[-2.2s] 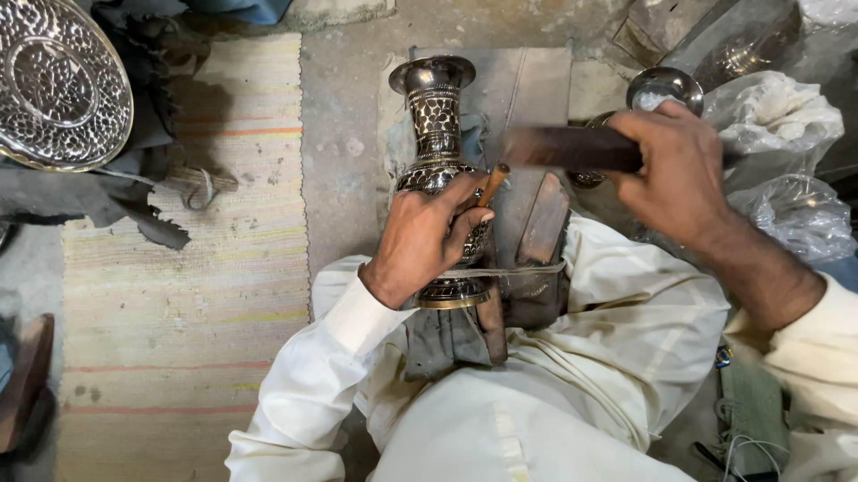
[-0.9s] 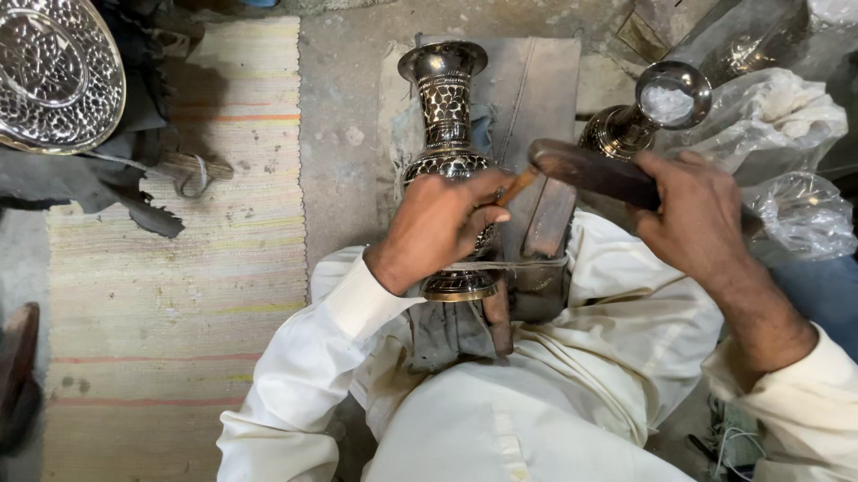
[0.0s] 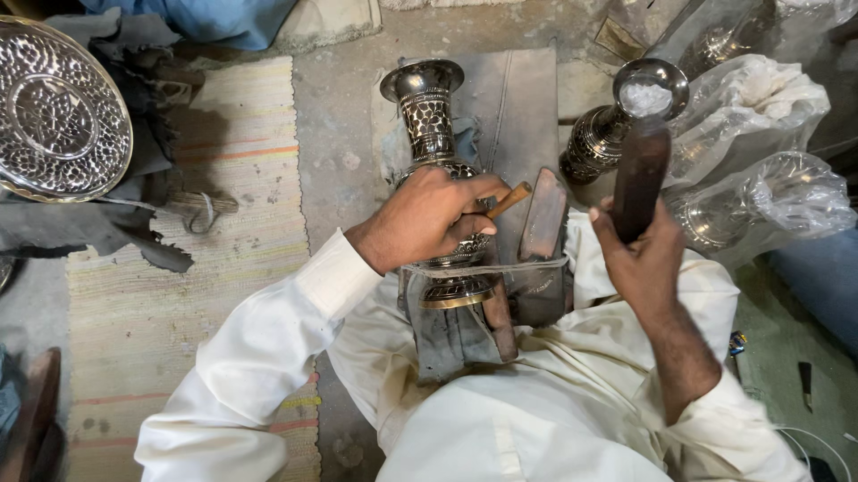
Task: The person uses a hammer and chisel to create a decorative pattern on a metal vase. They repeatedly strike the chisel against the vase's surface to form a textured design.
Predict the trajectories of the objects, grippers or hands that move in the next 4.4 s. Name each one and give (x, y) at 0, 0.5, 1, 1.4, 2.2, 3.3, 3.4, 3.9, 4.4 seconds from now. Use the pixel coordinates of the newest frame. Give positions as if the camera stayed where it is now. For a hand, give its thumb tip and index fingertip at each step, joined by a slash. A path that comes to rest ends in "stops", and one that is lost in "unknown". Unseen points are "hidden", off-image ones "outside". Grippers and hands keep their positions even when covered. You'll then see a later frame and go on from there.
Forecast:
dark wooden mallet stick: (638, 194) (623, 185) (651, 161) (653, 164) (628, 218) (623, 268) (600, 268) (652, 277) (641, 267)
small chisel with orange-brown handle: (499, 208) (495, 205) (501, 203) (501, 204) (510, 222) (505, 233) stops
left hand: (496, 228)/(502, 195) (490, 224)/(497, 195) (496, 222)/(502, 193) (498, 224)/(504, 191) (500, 241)/(522, 208) (491, 253)/(505, 227) (496, 251)/(503, 221) stops
right hand: (596, 215)/(611, 202) (595, 195)/(615, 181) (605, 187)/(624, 181) (606, 189)/(624, 181) (620, 227)/(629, 212) (587, 290)/(623, 255) (585, 297)/(613, 260) (605, 281)/(643, 252) (597, 285)/(623, 259)

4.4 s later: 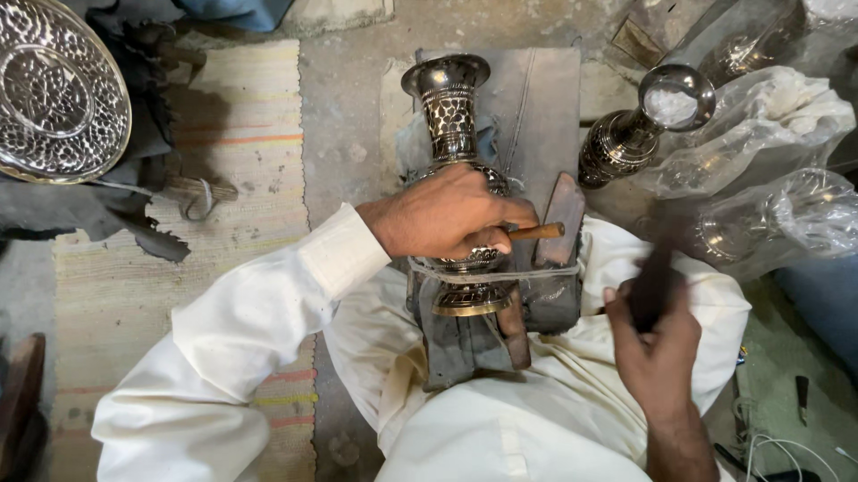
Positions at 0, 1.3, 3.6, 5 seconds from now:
dark wooden mallet stick: (654, 278) (712, 286) (567, 264) (554, 276)
small chisel with orange-brown handle: (523, 234) (518, 240) hidden (392, 233)
left hand: (512, 252)/(524, 223) (502, 257)/(517, 232) outside (408, 248)/(398, 214)
right hand: (608, 294)/(636, 269) (634, 286)/(676, 268) (539, 278)/(551, 267) (537, 298)/(546, 284)

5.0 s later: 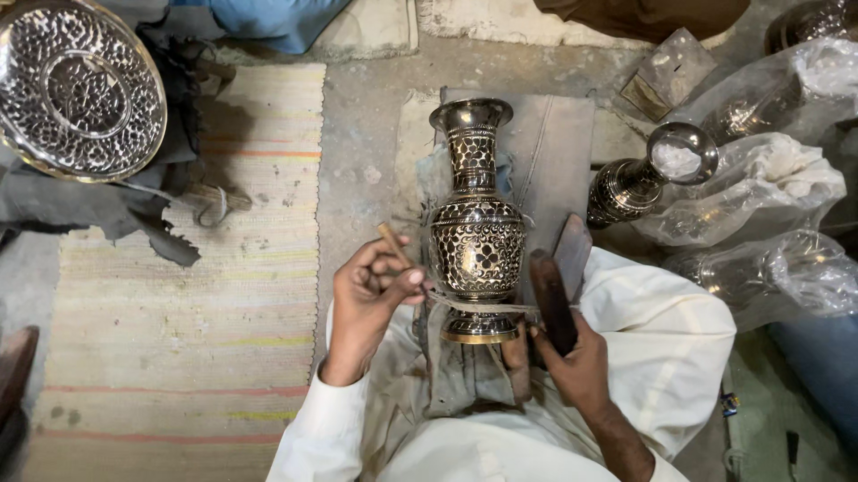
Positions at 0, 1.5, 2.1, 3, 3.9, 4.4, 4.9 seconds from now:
dark wooden mallet stick: (555, 311) (596, 158) (598, 152) (616, 151) (605, 164) (620, 168) (635, 126)
small chisel with orange-brown handle: (404, 256) (482, 215) (485, 214) (484, 218) (491, 231) stops
left hand: (418, 272)/(410, 238) (495, 230)/(478, 193) (493, 230)/(481, 194) (496, 233)/(483, 196) (500, 248)/(491, 208) stops
right hand: (537, 331)/(546, 318) (591, 172)/(590, 144) (595, 169)/(593, 142) (617, 157)/(613, 130) (594, 188)/(607, 167) (611, 180)/(613, 162) (619, 177)/(628, 152)

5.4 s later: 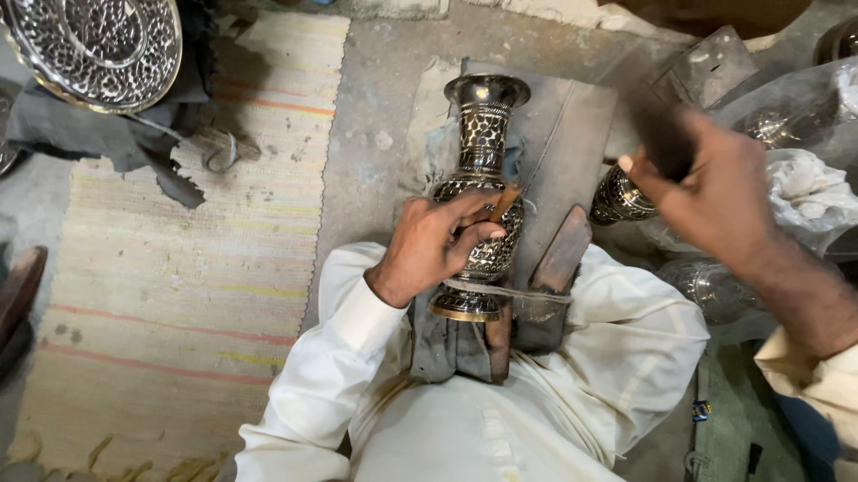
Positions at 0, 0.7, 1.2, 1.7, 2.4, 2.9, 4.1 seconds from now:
dark wooden mallet stick: (664, 131) (676, 135) (603, 264) (622, 291) (611, 292) (640, 303) (681, 312)
small chisel with orange-brown handle: (497, 212) (495, 204) (513, 215) (523, 237) (522, 241) (521, 244) (524, 237)
left hand: (499, 231)/(496, 193) (496, 226)/(491, 186) (500, 239)/(521, 202) (506, 255)/(534, 226) (507, 259)/(532, 233) (504, 259)/(531, 240) (510, 256)/(535, 229)
right hand: (632, 178)/(640, 157) (654, 176)/(656, 147) (585, 292)/(584, 265) (581, 310)/(609, 292) (602, 308)/(637, 285) (615, 310)/(651, 293) (623, 310)/(664, 295)

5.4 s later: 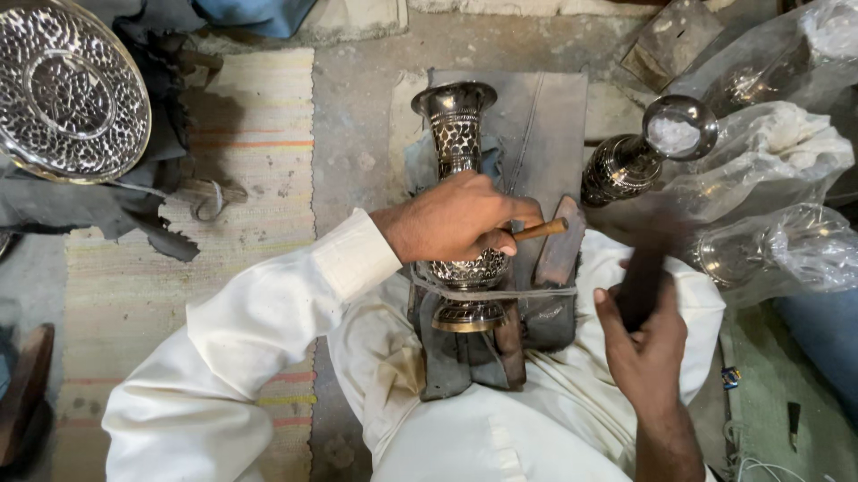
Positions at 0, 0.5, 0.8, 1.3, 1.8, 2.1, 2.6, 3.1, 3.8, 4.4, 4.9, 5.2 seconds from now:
dark wooden mallet stick: (643, 274) (609, 269) (654, 275) (652, 273) (611, 270) (645, 278) (573, 305) (537, 283) (567, 289) (608, 179) (590, 142) (639, 159)
small chisel with orange-brown handle: (527, 233) (526, 232) (526, 233) (525, 234) (522, 234) (518, 240) (406, 226) (469, 295) (439, 243) (444, 252) (447, 246) (421, 229)
left hand: (515, 257)/(532, 226) (513, 255)/(533, 225) (512, 255)/(529, 225) (512, 257)/(530, 227) (507, 256)/(526, 227) (501, 259)/(521, 233) (428, 231)/(424, 217) (475, 312)/(471, 292) (455, 255)/(438, 231) (469, 250)/(444, 233) (474, 248)/(452, 239) (451, 238)/(429, 219)
right hand: (594, 297)/(621, 268) (604, 290)/(634, 266) (610, 286)/(642, 264) (599, 292)/(625, 266) (606, 291)/(631, 266) (624, 288)/(651, 264) (530, 335)/(558, 311) (514, 315)/(527, 288) (543, 305)/(543, 284) (578, 190)/(556, 163) (576, 165)/(557, 134) (621, 189)/(594, 152)

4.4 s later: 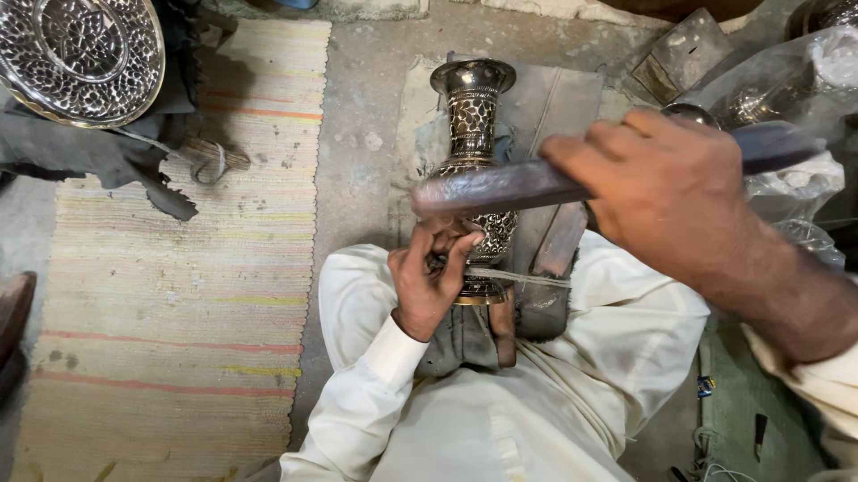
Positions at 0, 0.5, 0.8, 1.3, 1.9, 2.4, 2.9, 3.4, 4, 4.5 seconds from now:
dark wooden mallet stick: (617, 171) (604, 133) (647, 156) (662, 199) (651, 226) (630, 212) (611, 153) (612, 146) (620, 142) (624, 139)
small chisel with orange-brown handle: (446, 233) (450, 227) (427, 208) (519, 218) (517, 219) (467, 203) (470, 204) (473, 203) (480, 205) (481, 204)
left hand: (471, 233)/(449, 214) (477, 232)/(455, 221) (455, 219)/(436, 198) (513, 237)/(526, 201) (509, 239)/(522, 203) (481, 222)/(480, 183) (472, 222)/(472, 187) (478, 219)/(472, 187) (484, 220)/(477, 187) (484, 222)/(481, 186)
right hand: (586, 180)/(568, 151) (588, 156)/(572, 122) (627, 185)/(605, 145) (630, 213)/(650, 185) (643, 233)/(658, 207) (627, 236)/(638, 210) (609, 172)/(605, 145) (595, 160)/(598, 132) (610, 158)/(610, 132) (619, 150)/(615, 125)

